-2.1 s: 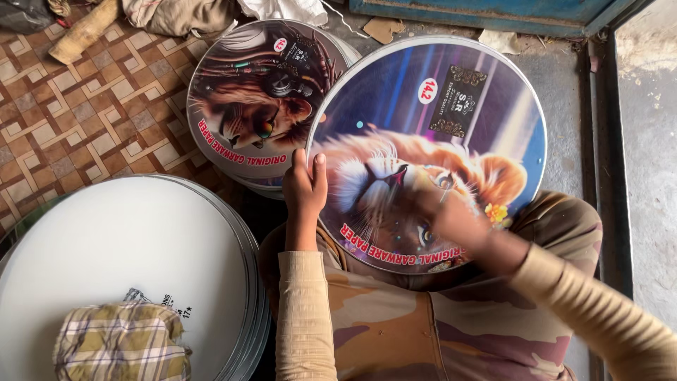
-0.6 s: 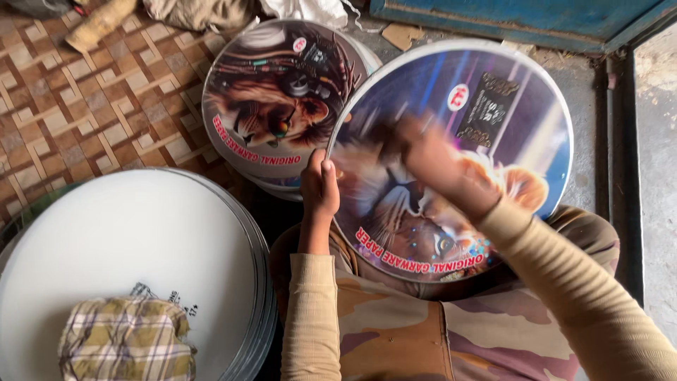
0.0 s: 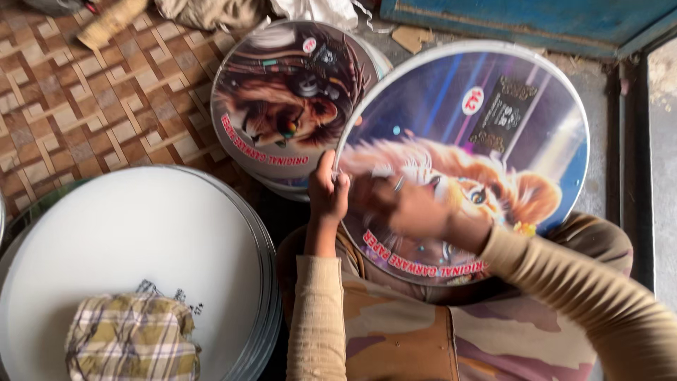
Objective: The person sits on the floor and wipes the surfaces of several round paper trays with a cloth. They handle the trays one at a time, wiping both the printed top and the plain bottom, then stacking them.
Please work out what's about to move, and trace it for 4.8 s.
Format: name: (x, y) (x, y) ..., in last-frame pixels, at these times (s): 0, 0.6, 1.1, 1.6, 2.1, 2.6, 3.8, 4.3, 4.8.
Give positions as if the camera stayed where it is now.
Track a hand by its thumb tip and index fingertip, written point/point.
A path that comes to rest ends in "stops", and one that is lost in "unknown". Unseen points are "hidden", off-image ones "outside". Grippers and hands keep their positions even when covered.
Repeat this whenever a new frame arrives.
blue round tray with flowered lion print: (462, 162) (462, 155) (454, 162) (454, 159) (454, 161) (453, 160) (456, 163) (452, 163) (428, 149)
small grey wiping rag: (372, 197) (372, 252) (518, 83) (479, 157) (459, 253) (563, 144) (455, 275) (433, 276) (452, 243)
left hand: (345, 169)/(340, 160) (346, 160)/(342, 158) (365, 162)/(339, 163) (365, 162)/(337, 158) (367, 163)/(337, 159) (367, 162)/(337, 161) (359, 156)/(334, 166) (355, 156)/(335, 167) (308, 179)/(305, 183)
right hand: (394, 215)/(387, 208) (399, 264)/(390, 234) (522, 121)/(509, 109) (499, 185)/(480, 171) (475, 272)/(458, 257) (564, 171)/(555, 153) (484, 274)/(469, 265) (459, 279)/(445, 265) (471, 278)/(457, 254)

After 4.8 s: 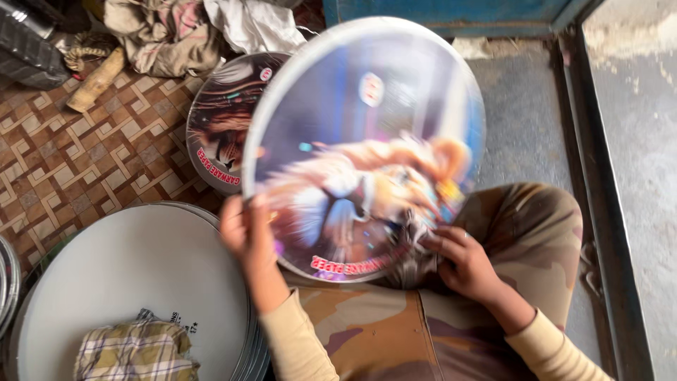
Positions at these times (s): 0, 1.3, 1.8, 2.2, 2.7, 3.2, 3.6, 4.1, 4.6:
blue round tray with flowered lion print: (365, 150) (383, 191) (390, 157) (389, 159) (386, 158) (397, 159) (392, 166) (394, 169) (391, 163)
small grey wiping rag: (419, 233) (427, 221) (400, 229) (393, 197) (446, 75) (398, 168) (348, 220) (359, 82) (323, 156)
left hand: (261, 197)/(263, 201) (295, 163)/(281, 171) (295, 156)/(286, 166) (300, 159)/(292, 164) (300, 161)/(293, 160) (298, 167)/(293, 170) (296, 172)/(293, 169) (294, 172)/(295, 169) (290, 175)/(294, 167)
right hand: (445, 263)/(423, 242) (450, 244)/(436, 216) (420, 245)/(404, 241) (423, 206)/(411, 193) (454, 101)/(447, 93) (412, 171)/(397, 164) (366, 219)/(356, 209) (370, 105)/(361, 91) (338, 167)/(332, 161)

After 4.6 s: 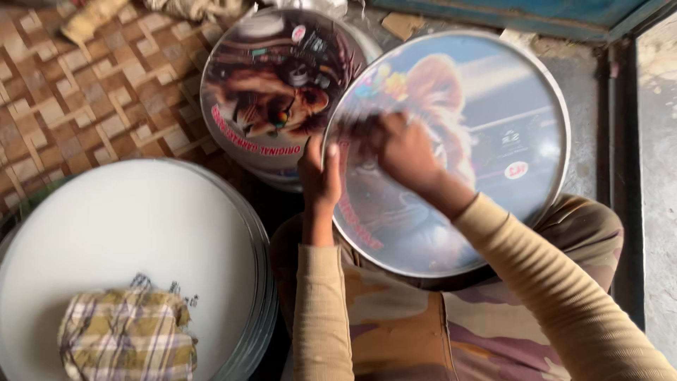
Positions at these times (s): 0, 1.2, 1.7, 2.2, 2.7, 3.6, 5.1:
small grey wiping rag: (363, 132) (351, 202) (351, 162) (381, 79) (378, 174) (441, 55) (511, 53)
left hand: (332, 148)/(332, 139) (334, 145)/(334, 145) (332, 146)/(335, 144) (331, 148)/(338, 140) (336, 149)/(339, 143) (338, 154)/(337, 142) (351, 155)/(342, 141)
right hand: (377, 147)/(372, 139) (362, 212)/(346, 202) (358, 181)/(346, 168) (400, 101)/(392, 85) (408, 184)/(394, 172) (455, 85)/(450, 74) (520, 71)/(509, 65)

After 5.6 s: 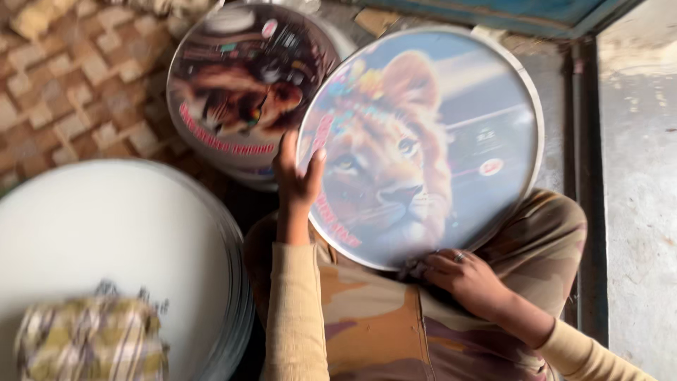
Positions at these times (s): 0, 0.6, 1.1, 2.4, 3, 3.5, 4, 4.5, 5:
blue round tray with flowered lion print: (420, 147) (407, 149) (418, 144) (415, 145) (432, 173) (386, 201) (429, 169) (416, 158) (417, 151)
small grey wiping rag: (416, 270) (495, 178) (525, 107) (360, 242) hidden hidden hidden (476, 169) (495, 132)
left hand: (320, 149)/(307, 133) (316, 146)/(302, 130) (322, 150)/(310, 144) (322, 157)/(293, 131) (382, 277)/(394, 263) (373, 236)/(368, 222) (325, 171)/(306, 166) (310, 168)/(302, 176) (309, 163)/(302, 178)
right hand: (442, 262)/(428, 260) (506, 194)/(497, 169) (527, 134)/(520, 116) (388, 262)/(371, 245) (451, 213)/(459, 185) (434, 197)/(435, 177) (541, 182)/(553, 167) (489, 200)/(476, 182) (489, 169)/(485, 152)

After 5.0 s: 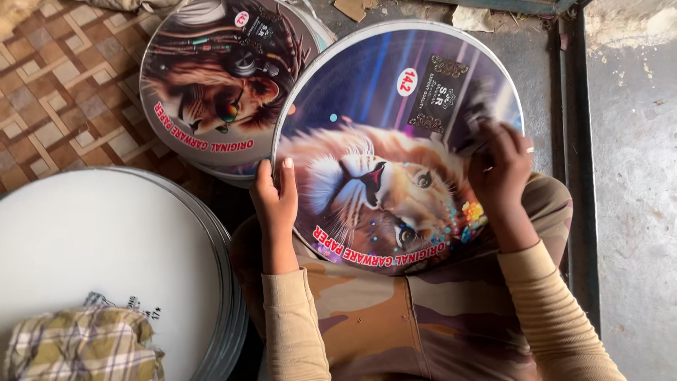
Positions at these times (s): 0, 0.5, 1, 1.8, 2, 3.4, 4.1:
blue round tray with flowered lion print: (398, 146) (397, 152) (399, 144) (404, 161) (396, 170) hidden hidden
round tray with headphone lion print: (228, 80) (228, 80) (228, 80) (228, 80) (228, 80) (228, 97) (237, 89)
small grey wiping rag: (475, 125) (422, 129) (357, 249) (361, 242) (425, 175) (421, 160) (415, 163)
left hand: (289, 161)/(283, 176) (292, 163)/(285, 176) (285, 163)/(284, 174) (281, 169)/(287, 179) (275, 178)/(282, 178) (228, 117)/(220, 115) (193, 138)/(186, 142)
right hand: (470, 162)/(466, 145) (435, 166)/(428, 151) (392, 259)/(373, 253) (382, 246)/(359, 242) (429, 204)/(422, 191) (435, 171)/(431, 156) (429, 172)/(423, 155)

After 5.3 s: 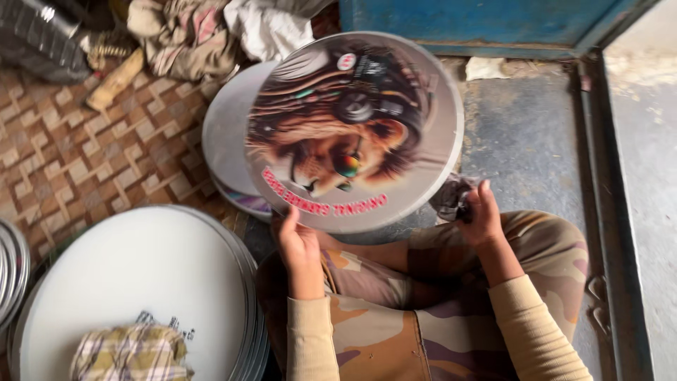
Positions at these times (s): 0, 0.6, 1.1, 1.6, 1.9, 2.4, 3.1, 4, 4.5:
round tray with headphone lion print: (353, 132) (404, 189) (393, 183) (398, 168) (405, 176) (402, 170) (412, 176) stops
small grey wiping rag: (454, 198) (510, 168) (571, 136) (460, 131) (352, 256) (342, 149) (320, 184) (378, 121) (351, 251)
left hand: (298, 210)/(282, 197) (282, 207)/(279, 188) (284, 193)/(292, 196) (290, 190)/(296, 200) (293, 187)/(301, 198) (298, 187)/(301, 201) (303, 190)/(307, 204) stops
right hand: (475, 193)/(461, 185) (515, 205)/(504, 188) (582, 133)/(575, 130) (450, 167)/(474, 132) (377, 255)/(366, 242) (365, 166)/(366, 158) (338, 201)/(331, 191) (387, 146)/(381, 121) (374, 235)/(358, 223)

